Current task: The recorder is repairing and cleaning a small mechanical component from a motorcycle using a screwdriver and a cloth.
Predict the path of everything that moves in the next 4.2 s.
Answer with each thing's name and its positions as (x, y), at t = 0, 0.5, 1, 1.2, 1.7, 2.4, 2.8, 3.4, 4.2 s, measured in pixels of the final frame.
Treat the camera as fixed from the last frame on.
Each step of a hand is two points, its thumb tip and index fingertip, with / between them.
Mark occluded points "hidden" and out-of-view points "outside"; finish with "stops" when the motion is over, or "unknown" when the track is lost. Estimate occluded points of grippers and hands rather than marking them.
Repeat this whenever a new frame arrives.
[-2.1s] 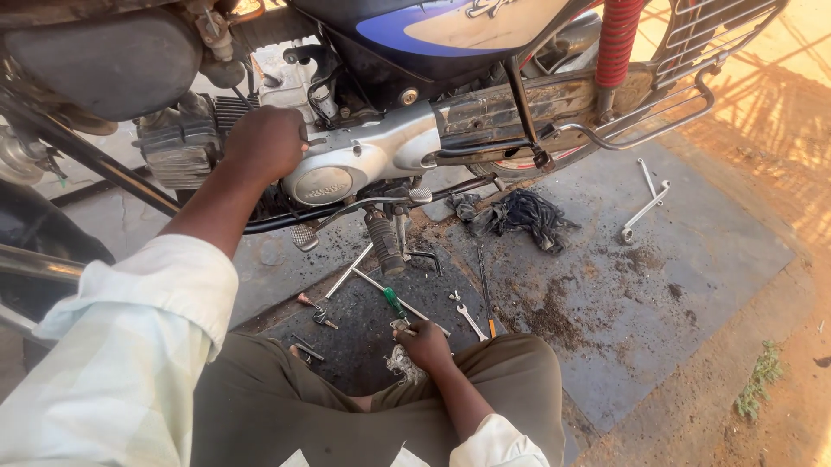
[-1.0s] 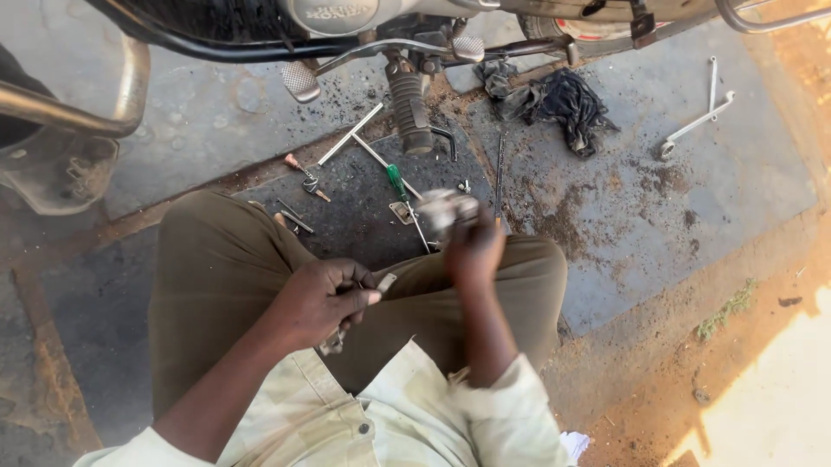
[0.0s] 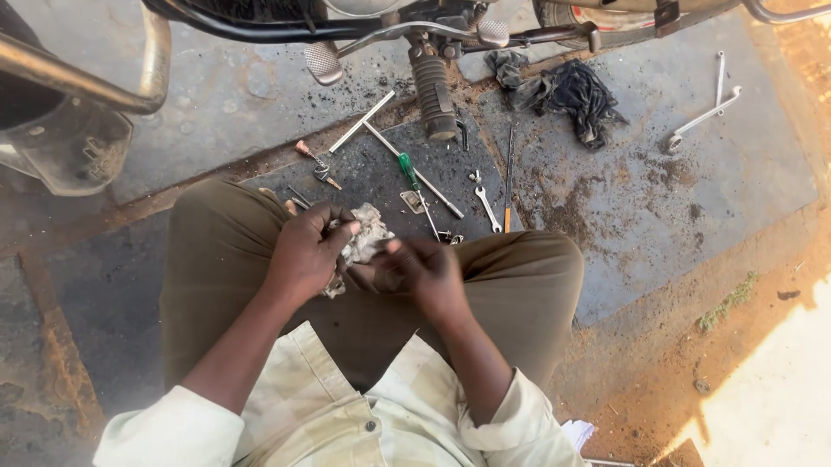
dirty white cloth: (366, 235) (368, 230) (376, 214) (274, 179) (381, 220) (358, 221) (358, 255) (299, 215) (327, 236)
metal valve housing: (335, 283) (334, 285) (362, 293) (288, 264) (351, 325) (327, 326) (321, 306) (314, 277) (331, 320)
small curved metal strip: (400, 255) (403, 237) (435, 227) (449, 223) (424, 238) (386, 261) (376, 270) (361, 284) (387, 281)
left hand: (360, 229)/(355, 231) (356, 245)/(353, 217) (374, 245)/(366, 228) (289, 205)/(289, 198) (370, 261)/(368, 241) (349, 270)/(353, 246) (363, 277)/(344, 268) (280, 214)/(295, 217) (324, 255)/(329, 240)
right hand: (396, 246)/(379, 243) (411, 240)/(409, 240) (392, 251)/(395, 256) (458, 235)/(455, 236) (396, 260)/(400, 248) (401, 278)/(405, 269) (371, 293)/(374, 289) (374, 296)/(379, 291) (395, 292)/(399, 287)

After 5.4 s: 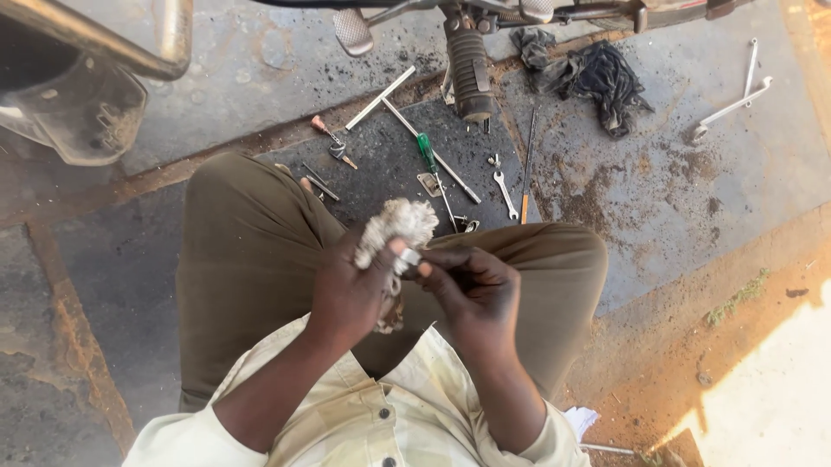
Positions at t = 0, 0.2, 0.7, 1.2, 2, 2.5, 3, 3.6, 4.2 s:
dirty white cloth: (397, 228) (415, 235) (403, 239) (384, 248) (384, 240) (366, 249) (404, 194) stops
metal valve housing: (390, 314) hidden hidden hidden (376, 343) (353, 342) (318, 303) (338, 286) (383, 234)
small curved metal strip: (408, 259) (410, 257) (416, 252) (422, 246) hidden hidden hidden hidden (408, 237)
left hand: (401, 245)/(402, 240) (409, 278)/(410, 251) (421, 264)/(414, 259) (412, 272)/(396, 271) (405, 284)/(401, 258) (397, 271)/(396, 274) (310, 237)/(340, 250) (316, 231)/(339, 234) (365, 202)/(387, 197)
right hand: (421, 271)/(423, 259) (438, 268)/(441, 257) (445, 270)/(440, 250) (429, 260)/(430, 242) (424, 281)/(429, 262) (397, 285)/(392, 245) (422, 199)/(429, 200) (503, 75)/(520, 77) (422, 235)/(426, 246)

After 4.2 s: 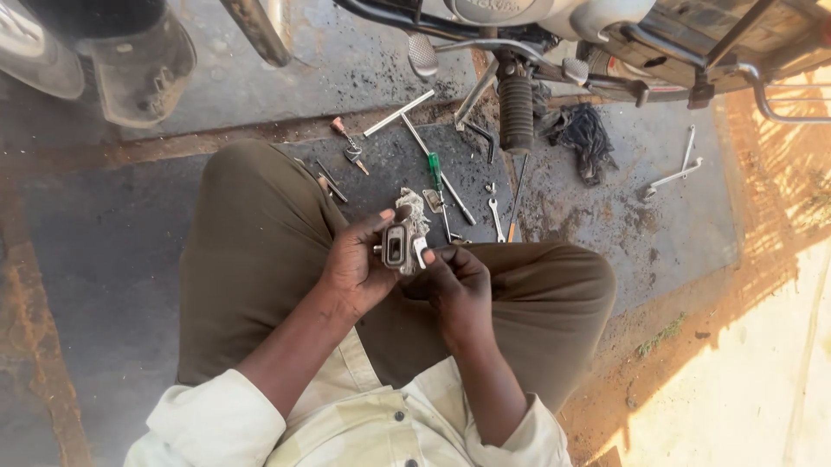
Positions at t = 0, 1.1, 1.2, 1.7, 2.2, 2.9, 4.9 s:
metal valve housing: (396, 246) (401, 257) (405, 255) (429, 264) (431, 262) hidden hidden
small curved metal strip: (419, 252) (453, 236) (448, 233) (445, 229) hidden hidden hidden
left hand: (384, 214)/(404, 213) (406, 233)/(406, 229) (410, 232)/(410, 228) (431, 239)/(429, 236) (432, 240)/(434, 235) (451, 264)/(452, 247) (357, 226)/(364, 223)
right hand: (434, 251)/(435, 262) (450, 245)/(448, 231) (451, 242)/(448, 233) (446, 242)/(453, 237) (445, 244)/(450, 234) (462, 253)/(469, 248) (404, 254)/(402, 250)

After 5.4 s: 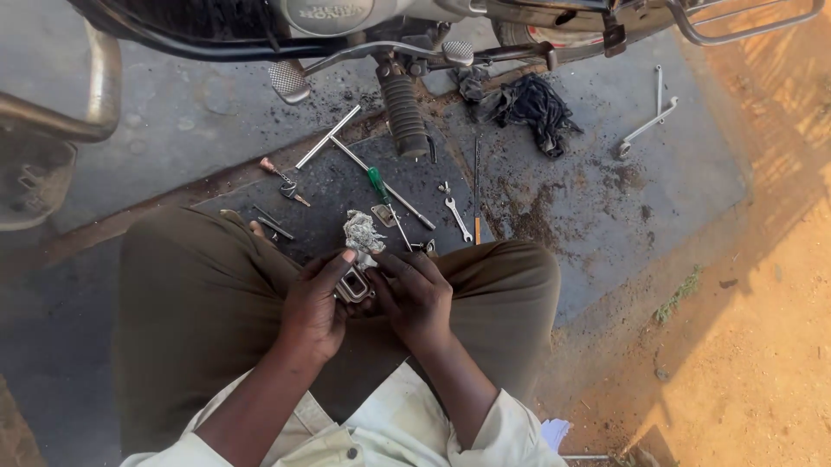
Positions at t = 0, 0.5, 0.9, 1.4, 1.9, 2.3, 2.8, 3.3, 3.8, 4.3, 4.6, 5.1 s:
small curved metal strip: hidden (366, 265) (358, 274) (359, 273) (354, 282) (353, 289) (352, 287) (352, 286) (351, 285) (355, 283) (355, 283) (355, 276)
left hand: (349, 256)/(355, 255) (348, 263)/(350, 258) (322, 259)/(341, 243) (347, 271)/(346, 242) (342, 280)/(344, 245) (345, 288)/(352, 253) (345, 288)/(352, 253) (348, 288)/(353, 252) (345, 281)/(355, 253) (351, 279)/(357, 253) stops
right hand: (374, 275)/(378, 252) (370, 277)/(374, 259) (366, 285)/(371, 270) (368, 288)/(371, 272) (362, 303)/(369, 268) (364, 309)/(370, 287) (366, 307)/(371, 288) (366, 306)/(370, 295) (364, 312)/(364, 287) (366, 302)/(367, 277) (366, 300)/(364, 279) (363, 297)/(365, 270)

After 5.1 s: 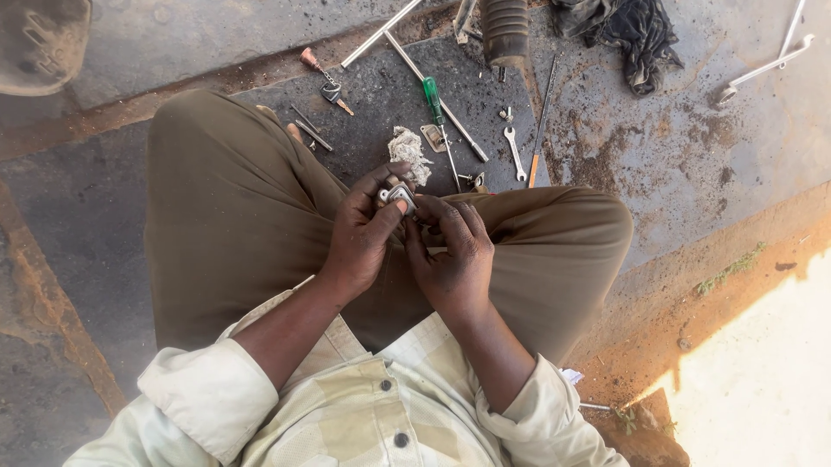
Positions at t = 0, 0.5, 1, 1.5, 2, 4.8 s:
metal valve housing: (397, 197) (402, 201) (402, 200) (400, 205) (405, 208) (365, 165)
small curved metal strip: (401, 197) (405, 204) (404, 201) (402, 207) (406, 208) (365, 165)
left hand: (403, 203)/(408, 169) (401, 219)/(410, 168) (405, 216)/(409, 168) (389, 212)/(407, 168) (404, 223)/(418, 169) (362, 164)/(371, 129)
right hand: (410, 223)/(419, 194) (410, 224)/(420, 196) (412, 226)/(416, 204) (424, 228)/(430, 205) (418, 235)/(425, 213) unknown

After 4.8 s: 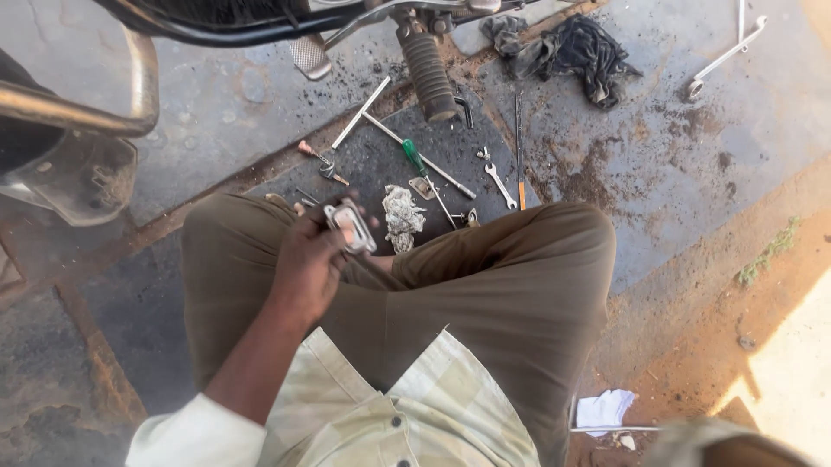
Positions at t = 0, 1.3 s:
metal valve housing: (352, 227) (385, 304)
small curved metal strip: (352, 227) (394, 305)
left hand: (347, 228)/(353, 197) (393, 325)/(398, 264)

